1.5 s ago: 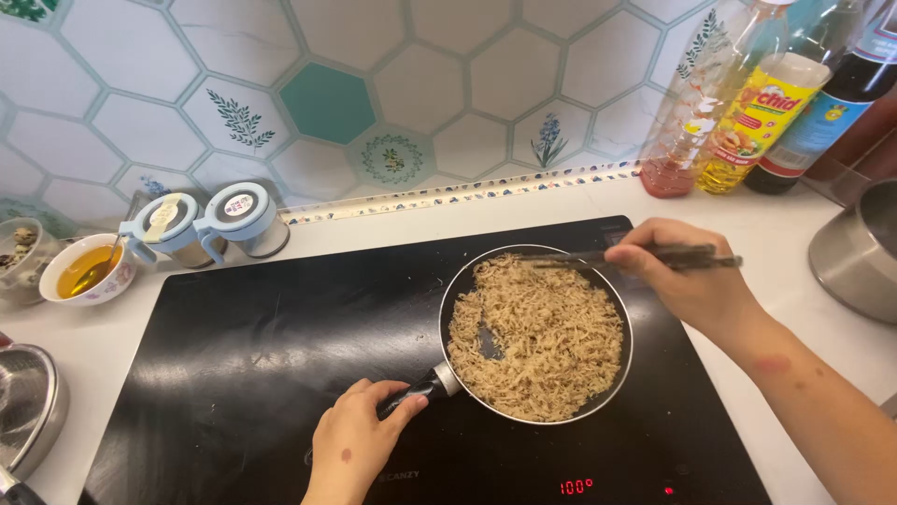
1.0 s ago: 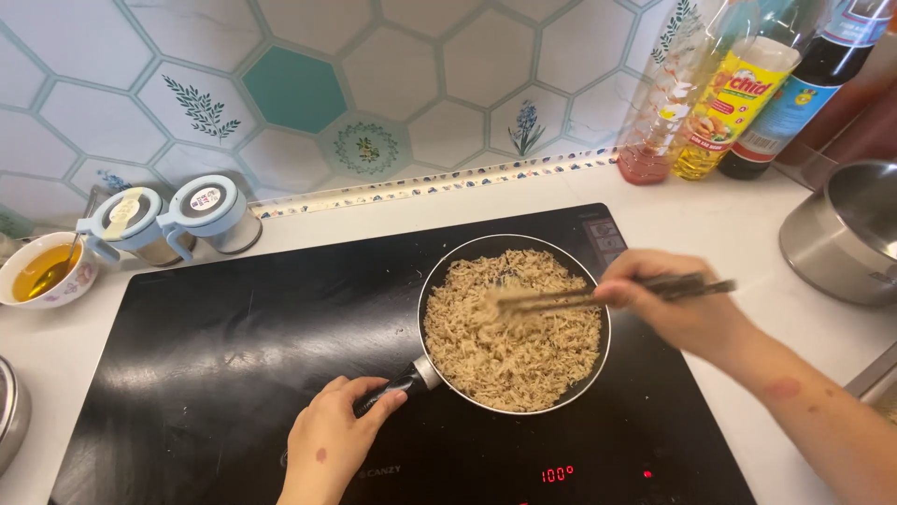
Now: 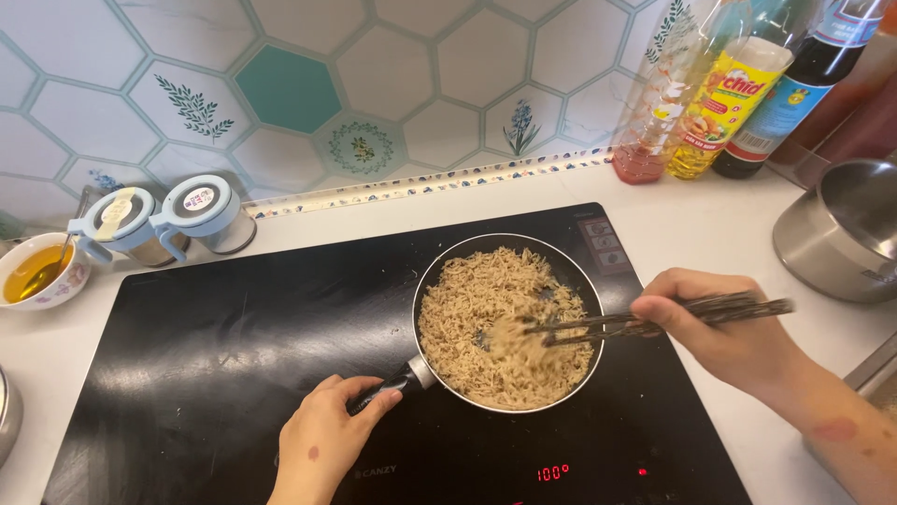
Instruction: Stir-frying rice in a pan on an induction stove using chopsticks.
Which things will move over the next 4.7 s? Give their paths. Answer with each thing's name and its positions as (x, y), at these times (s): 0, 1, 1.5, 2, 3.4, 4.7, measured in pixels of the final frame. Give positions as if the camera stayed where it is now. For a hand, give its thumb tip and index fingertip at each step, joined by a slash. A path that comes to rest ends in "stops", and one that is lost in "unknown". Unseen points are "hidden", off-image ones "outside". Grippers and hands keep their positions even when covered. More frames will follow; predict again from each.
dark wooden chopstick: (667, 324) (624, 301) (667, 316) (644, 285) (541, 315) (588, 307)
dark wooden chopstick: (642, 314) (608, 299) (645, 319) (622, 281) (518, 304) (568, 302)
right hand: (643, 307)/(640, 316) (619, 300)/(616, 300) (646, 307)/(649, 315) (621, 271)/(621, 282) (512, 314)/(520, 319) (565, 309)/(569, 309)

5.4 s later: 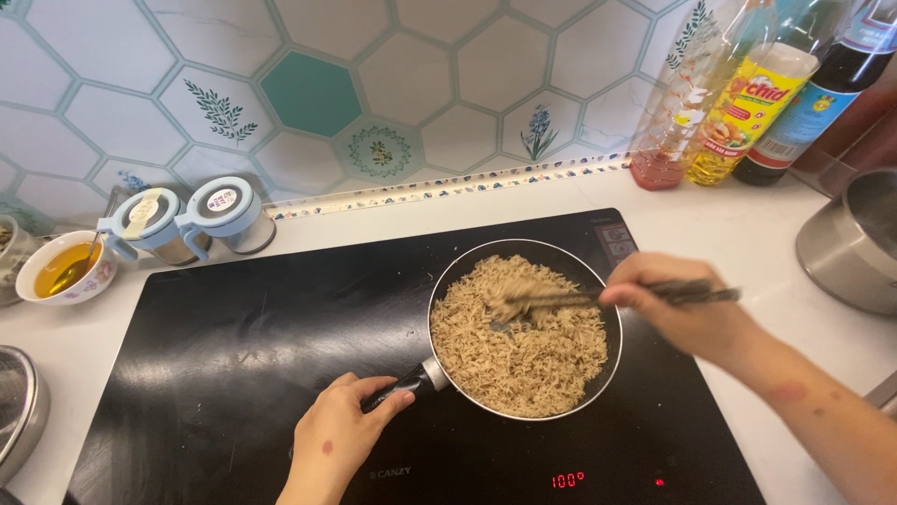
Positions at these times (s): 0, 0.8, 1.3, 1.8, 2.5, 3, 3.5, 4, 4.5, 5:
dark wooden chopstick: (625, 300) (621, 282) (603, 340) (583, 284) (629, 269) (663, 311) (698, 303) (713, 281) (695, 262) (676, 266)
dark wooden chopstick: (608, 293) (600, 272) (578, 333) (563, 279) (516, 294) (414, 333) (404, 316) (401, 299) (399, 285) (400, 289)
left hand: (410, 396)/(389, 383) (412, 395)/(390, 384) (409, 395)/(388, 383) (410, 396)/(388, 385) (534, 313)/(527, 305) (438, 303)/(442, 345) (424, 286)/(422, 343) (423, 267)/(414, 324) (418, 251)/(425, 309) (423, 254)/(434, 306)
right hand: (612, 298)/(614, 299) (593, 270)/(594, 276) (578, 337)/(587, 341) (557, 292)/(563, 291) (594, 260)/(591, 257) (659, 277)/(644, 306) (690, 253)/(685, 294) (695, 227)/(686, 282) (706, 203)/(682, 258) (691, 214)/(669, 265)

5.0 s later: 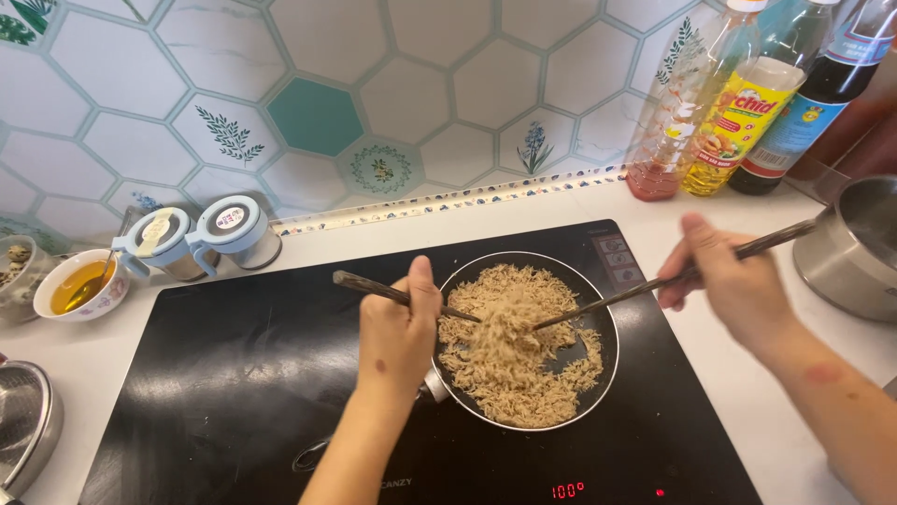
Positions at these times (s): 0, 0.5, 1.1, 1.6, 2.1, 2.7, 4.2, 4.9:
dark wooden chopstick: (676, 276) (639, 301) (650, 293) (663, 295) (687, 318) (714, 313) (672, 303) (692, 288)
dark wooden chopstick: (406, 299) (453, 313) (432, 307) (416, 325) (419, 336) (410, 332) (437, 327) (418, 309)
left hand: (428, 266)/(439, 316) (463, 281)/(468, 328) (446, 273)/(455, 322) (435, 288)/(436, 337) (437, 299)/(448, 347) (424, 296)/(432, 352) (453, 291)/(467, 343) (432, 273)/(444, 321)
right hand: (689, 226)/(670, 276) (642, 265)/(626, 300) (652, 260)/(635, 294) (664, 263)/(645, 298) (692, 276)/(666, 316) (713, 255)/(690, 308) (677, 259)/(658, 302) (710, 238)/(679, 286)

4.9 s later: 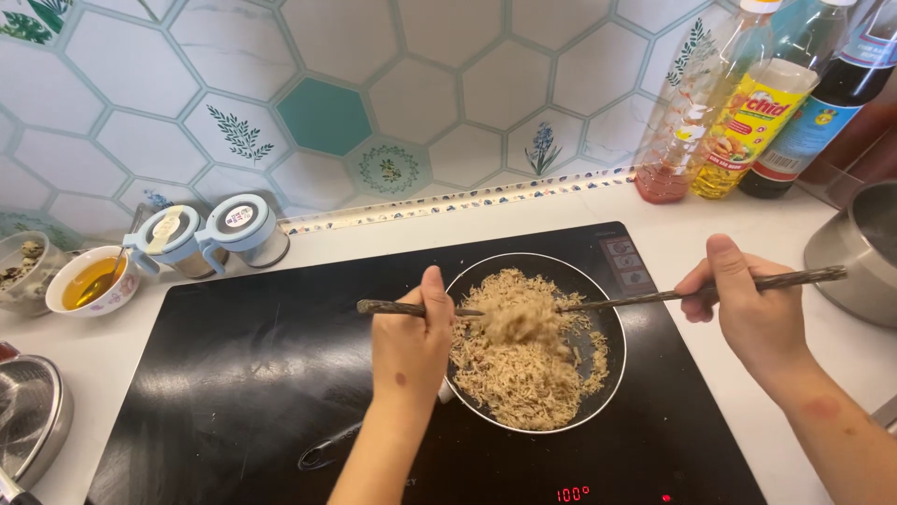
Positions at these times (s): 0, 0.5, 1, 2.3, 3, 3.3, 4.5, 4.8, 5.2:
dark wooden chopstick: (698, 292) (660, 292) (677, 300) (661, 341) (667, 306) (679, 311) (640, 301) (663, 285) (647, 301)
dark wooden chopstick: (423, 310) (430, 302) (419, 322) (443, 342) (420, 320) (411, 322) (455, 310) (433, 296) (436, 318)
left hand: (438, 273)/(448, 322) (456, 265)/(464, 309) (439, 283)/(446, 333) (455, 310)/(467, 362) (436, 289)/(450, 344) (422, 291)/(432, 333) (470, 281)/(472, 324) (454, 263)/(460, 310) (455, 284)/(459, 330)
right hand: (717, 242)/(685, 289) (669, 259)/(645, 291) (682, 266)/(660, 296) (664, 294)/(652, 338) (677, 258)/(660, 306) (679, 260)/(673, 306) (643, 273)/(629, 297) (669, 249)/(650, 284) (654, 274)/(637, 302)

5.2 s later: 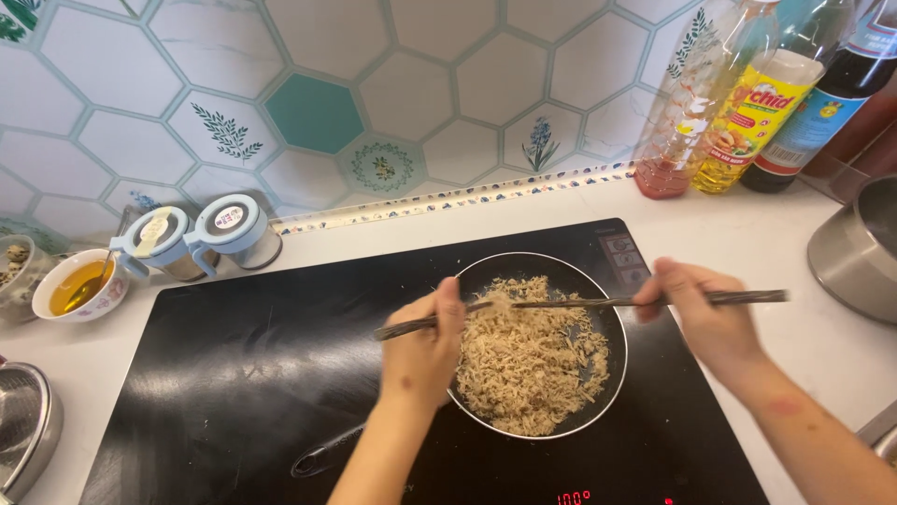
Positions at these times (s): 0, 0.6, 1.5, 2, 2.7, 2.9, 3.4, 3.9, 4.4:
dark wooden chopstick: (650, 300) (712, 313) (661, 309) (644, 328) (686, 291) (696, 308) (726, 290) (695, 290) (683, 295)
dark wooden chopstick: (435, 320) (399, 327) (432, 326) (451, 335) (401, 312) (411, 316) (403, 307) (411, 301) (425, 307)
left hand: (454, 285)/(458, 332) (418, 291)/(431, 342) (443, 292)/(459, 346) (459, 301)/(468, 354) (416, 277)/(433, 333) (419, 283)/(431, 327) (418, 273)/(432, 319) (426, 265)/(439, 314) (441, 273)/(453, 319)
right hand: (658, 272)/(640, 301) (720, 266)/(693, 307) (674, 266)/(655, 310) (648, 282)/(643, 325) (708, 236)/(688, 283) (702, 251)/(695, 299) (739, 234)/(717, 282) (711, 243)/(684, 287) (689, 259)/(664, 293)

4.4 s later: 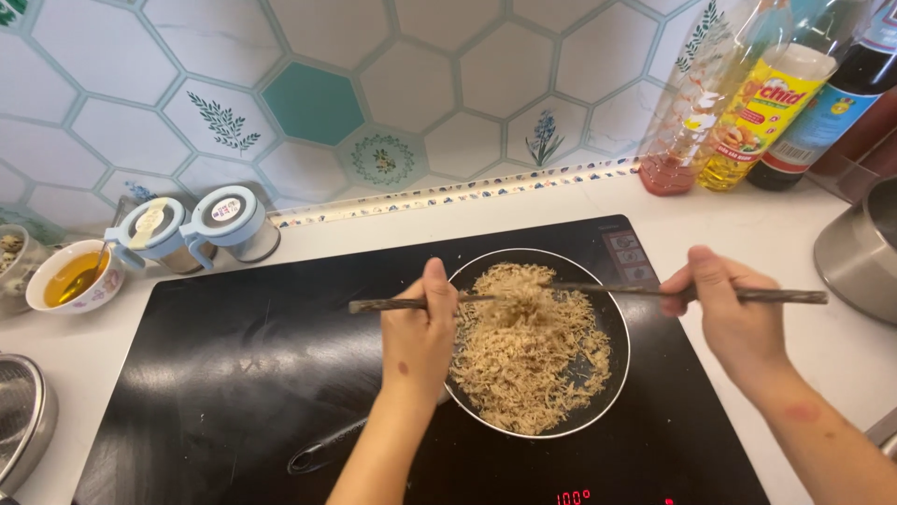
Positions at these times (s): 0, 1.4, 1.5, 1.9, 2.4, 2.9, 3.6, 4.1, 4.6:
dark wooden chopstick: (684, 292) (651, 346) (676, 329) (664, 333) (680, 336) (672, 347) (650, 318) (667, 314) (653, 300)
dark wooden chopstick: (425, 302) (448, 344) (431, 336) (435, 340) (433, 341) (439, 340) (430, 326) stops
left hand: (441, 267)/(452, 314) (462, 309)/(472, 355) (449, 302)/(465, 348) (451, 307)/(461, 353) (446, 309)/(452, 362) (450, 306)/(457, 362) (440, 294)/(456, 344) (442, 291)/(456, 338) (450, 288)/(457, 328)
right hand: (691, 255)/(665, 290) (655, 314)/(635, 330) (677, 297)/(654, 327) (662, 298)/(647, 328) (679, 290)/(669, 332) (669, 293)/(666, 340) (659, 275)/(642, 314) (668, 276)/(652, 312) (657, 270)/(642, 297)

